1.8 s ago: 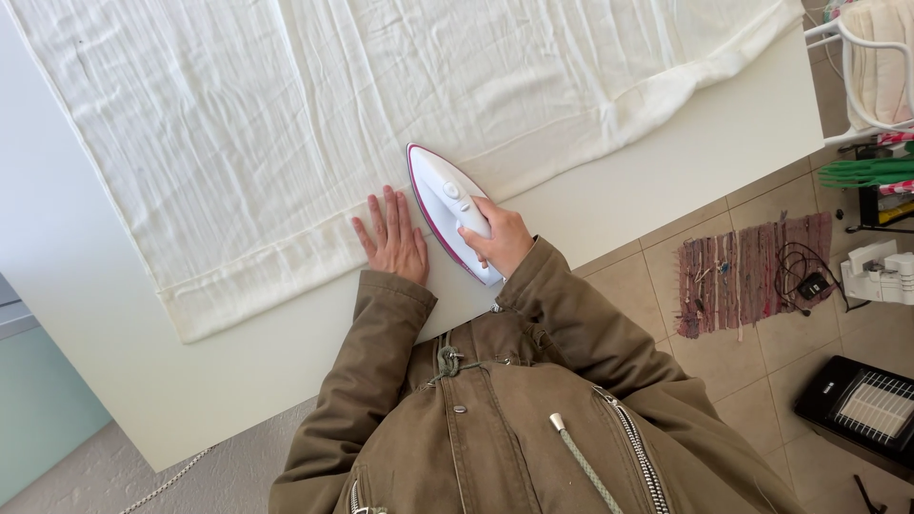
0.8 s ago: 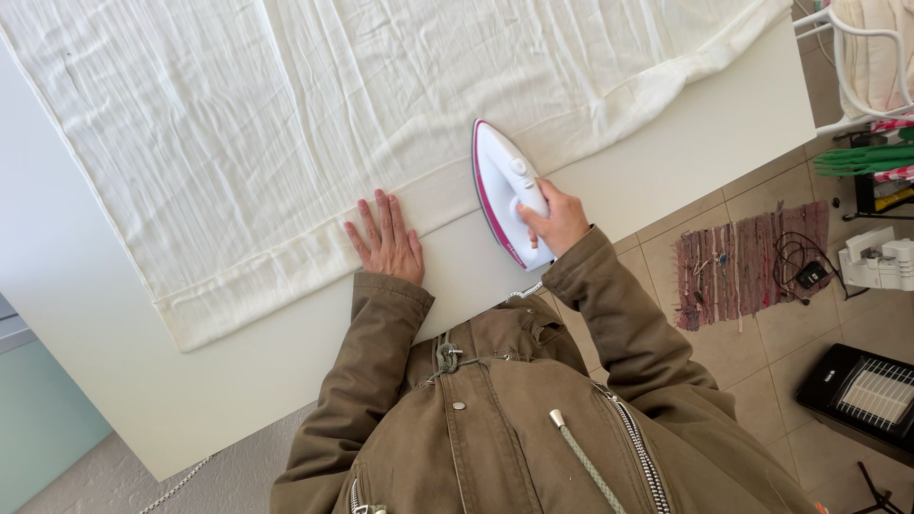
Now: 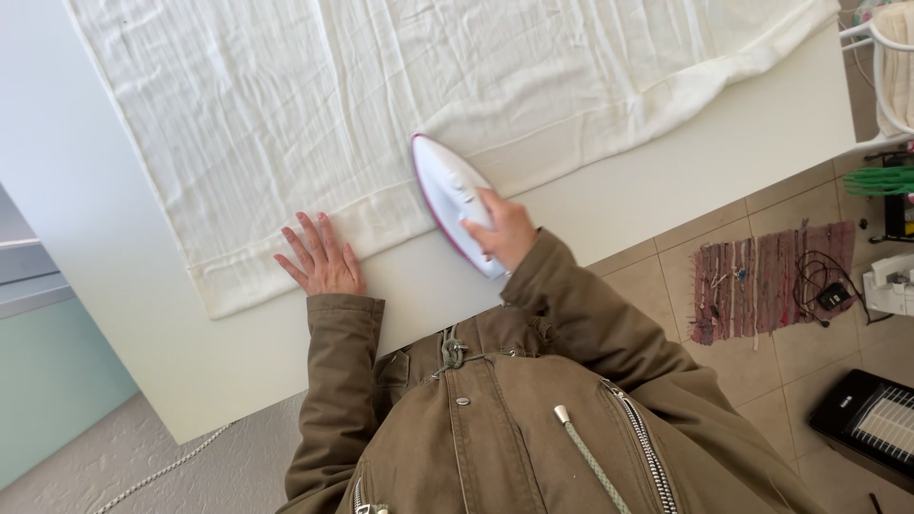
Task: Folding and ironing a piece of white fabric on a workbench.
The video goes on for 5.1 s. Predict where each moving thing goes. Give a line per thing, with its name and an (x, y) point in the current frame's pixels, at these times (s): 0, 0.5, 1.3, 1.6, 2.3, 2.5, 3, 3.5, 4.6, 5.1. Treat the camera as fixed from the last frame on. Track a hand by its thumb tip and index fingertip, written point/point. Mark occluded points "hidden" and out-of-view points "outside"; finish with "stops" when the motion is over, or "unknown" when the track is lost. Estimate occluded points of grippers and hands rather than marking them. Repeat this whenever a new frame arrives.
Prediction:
white and magenta clothes iron: (456, 203) (462, 208) (587, 171) (605, 165) (318, 244) (345, 236) (442, 208) (391, 220) (472, 204) (499, 186)
left hand: (345, 246)/(318, 214) (344, 245)/(317, 217) (346, 248)/(317, 220) (297, 280)/(258, 259) (261, 271)/(228, 238) (262, 272)/(230, 240) (261, 275)/(230, 242) (219, 284)/(190, 251) (258, 263)/(235, 231) (259, 264)/(235, 234)
right hand: (466, 221)/(468, 192) (472, 225)/(476, 200) (598, 180)/(600, 168) (610, 177)/(613, 165) (323, 267)/(329, 237) (351, 254)/(360, 227) (451, 219)/(459, 202) (398, 241)/(404, 212) (479, 213)/(484, 203) (507, 190)/(510, 179)

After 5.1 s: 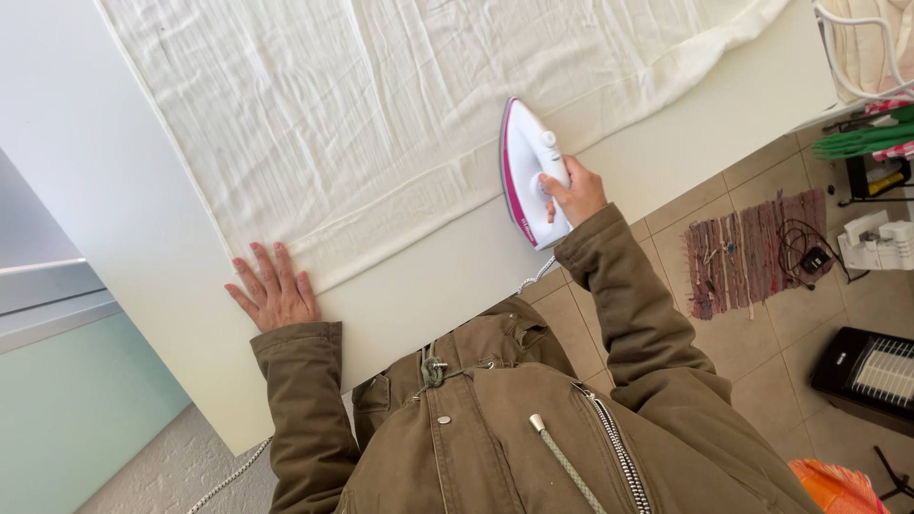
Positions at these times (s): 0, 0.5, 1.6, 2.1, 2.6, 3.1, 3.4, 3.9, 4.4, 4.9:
white and magenta clothes iron: (534, 174) (483, 189) (296, 268) (267, 277) (273, 272) (271, 274) (274, 269) (270, 245) (299, 249) (327, 220)
left hand: (302, 273)/(276, 245) (297, 281)/(267, 254) (257, 318)/(242, 302) (259, 325)/(259, 303) (259, 327)/(257, 301) (262, 324)/(259, 296) (258, 323)/(257, 297) (258, 323)/(258, 297) (280, 264)/(240, 240) (281, 262)/(244, 237)
right hand: (543, 177)/(544, 166) (494, 197)/(496, 183) (310, 287)/(303, 261) (280, 296)/(273, 268) (284, 288)/(283, 255) (281, 289)/(280, 254) (282, 285)/(284, 253) (275, 259)/(281, 233) (302, 262)/(313, 235) (331, 231)/(339, 201)

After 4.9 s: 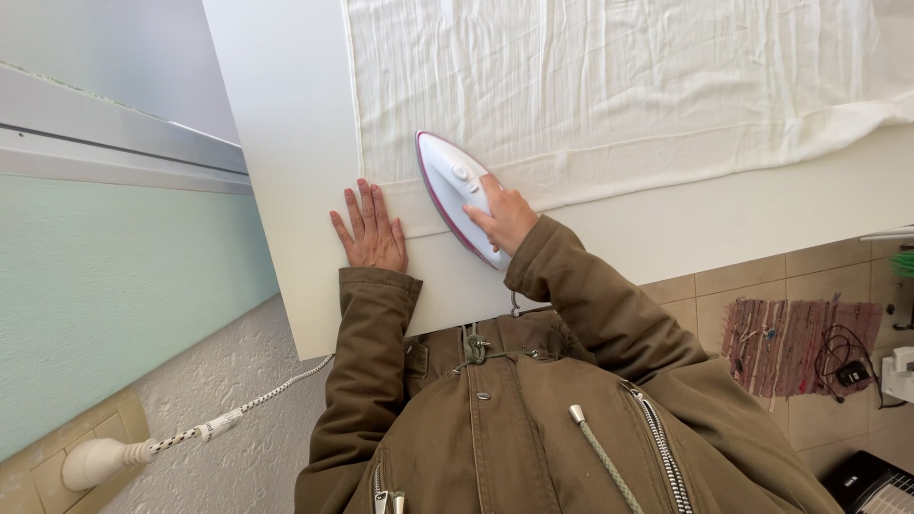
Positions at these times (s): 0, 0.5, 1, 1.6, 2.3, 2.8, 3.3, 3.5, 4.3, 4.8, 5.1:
white and magenta clothes iron: (463, 196) (484, 195) (503, 196) (540, 202) (561, 199) (579, 195) (630, 200) (608, 209) (637, 198) (650, 224) (663, 211)
left hand: (394, 220)/(372, 186) (396, 220)/(373, 186) (396, 221)/(374, 187) (490, 206)/(476, 168) (487, 208)/(472, 170) (487, 209)/(472, 171) (537, 225)/(525, 184) (552, 216)/(549, 174) (540, 218)/(537, 177) (594, 222)/(599, 181) (582, 221)/(589, 181)
right hand: (466, 207)/(478, 182) (490, 204)/(499, 187) (509, 206)/(518, 189) (549, 213)/(557, 199) (567, 208)/(575, 194) (585, 205)/(593, 194) (640, 210)/(643, 205) (614, 223)/(619, 210) (645, 209)/(652, 203) (660, 237)/(664, 224) (671, 224)/(677, 214)

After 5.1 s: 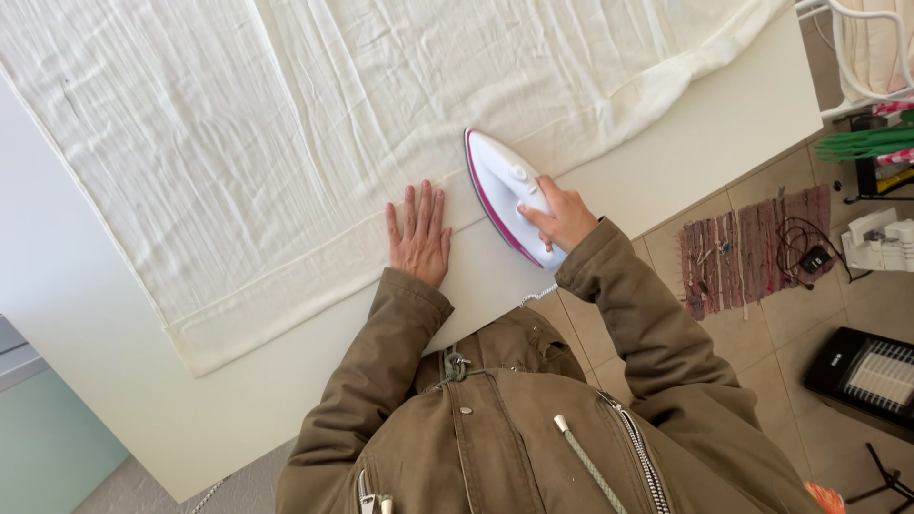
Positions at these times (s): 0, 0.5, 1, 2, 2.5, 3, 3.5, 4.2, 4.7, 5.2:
white and magenta clothes iron: (511, 197) (480, 215) (417, 242) (434, 216) (494, 190) (490, 197) (484, 238) (450, 215) stops
white fabric sheet: (350, 128) (350, 128) (350, 128) (350, 128) (350, 128) (350, 128) (350, 128) outside outside outside
left hand: (448, 228)/(438, 189) (423, 240)/(405, 202) (322, 276)/(291, 247) (275, 298)/(236, 273) (241, 317)/(202, 293) (266, 294)/(225, 273) (339, 277)/(346, 263) (365, 192)/(379, 184) (174, 148)/(176, 133) outside
right hand: (521, 209)/(527, 195) (489, 229)/(495, 213) (428, 256)/(435, 237) (444, 224)/(451, 203) (501, 194)/(511, 185) (508, 254)/(508, 225) (497, 280)/(492, 237) (555, 207)/(552, 182) (584, 5)/(564, 5) outside

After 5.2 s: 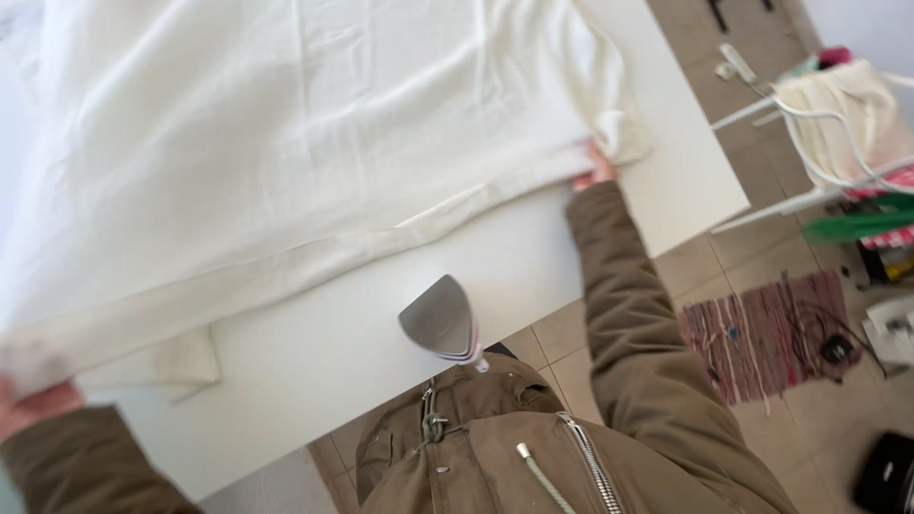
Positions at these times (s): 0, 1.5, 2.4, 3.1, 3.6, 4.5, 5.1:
white fabric sheet: (307, 143) (308, 201) (317, 192) (329, 189) (344, 189) (400, 179) (420, 128)
left hand: (11, 355)/(3, 341) (264, 305)/(251, 279) (319, 321)/(313, 287) (145, 319)/(113, 301) (117, 303)/(72, 280) (282, 308)/(258, 270) (267, 226)/(250, 194)
right hand: (591, 141)/(592, 131) (554, 262)/(553, 244) (561, 221)/(569, 209) (569, 223)/(566, 186) (551, 224)/(553, 184) (658, 243)/(646, 218) (678, 141)/(681, 134)

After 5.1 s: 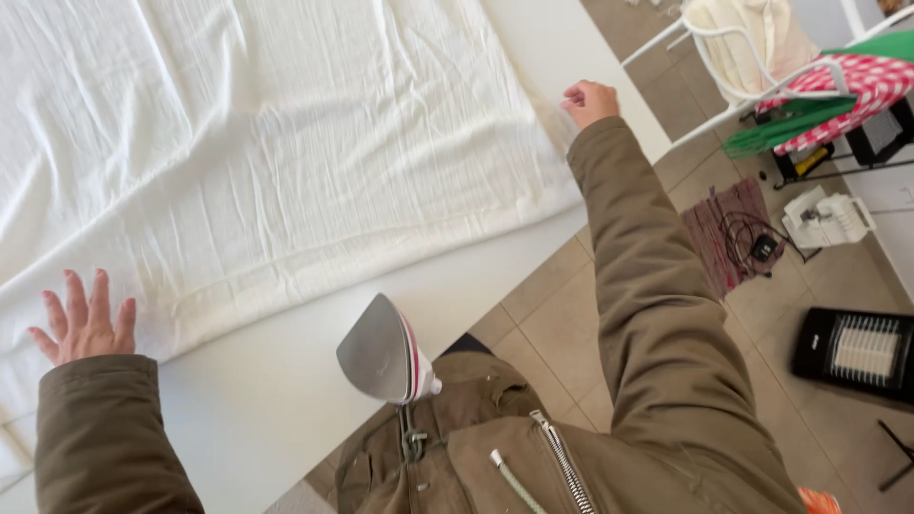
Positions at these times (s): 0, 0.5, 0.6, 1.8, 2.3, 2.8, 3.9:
white and magenta clothes iron: (387, 354) (387, 354) (387, 354) (387, 354) (387, 354) (387, 354) (424, 328)
white fabric sheet: (264, 160) (255, 114) (256, 113) (291, 164) (318, 168) (305, 183) (264, 229)
left hand: (129, 304)/(100, 273) (118, 266)/(74, 240) (114, 266)/(68, 240) (238, 302)/(229, 273) (240, 299)/(229, 298) (237, 296)/(228, 299) (214, 360)/(179, 336)
right hand: (566, 102)/(568, 95) (561, 40)/(567, 42) (575, 39)/(581, 42) (568, 216)/(562, 191) (599, 187)/(603, 180) (581, 161)/(589, 157) (443, 371)/(430, 333)

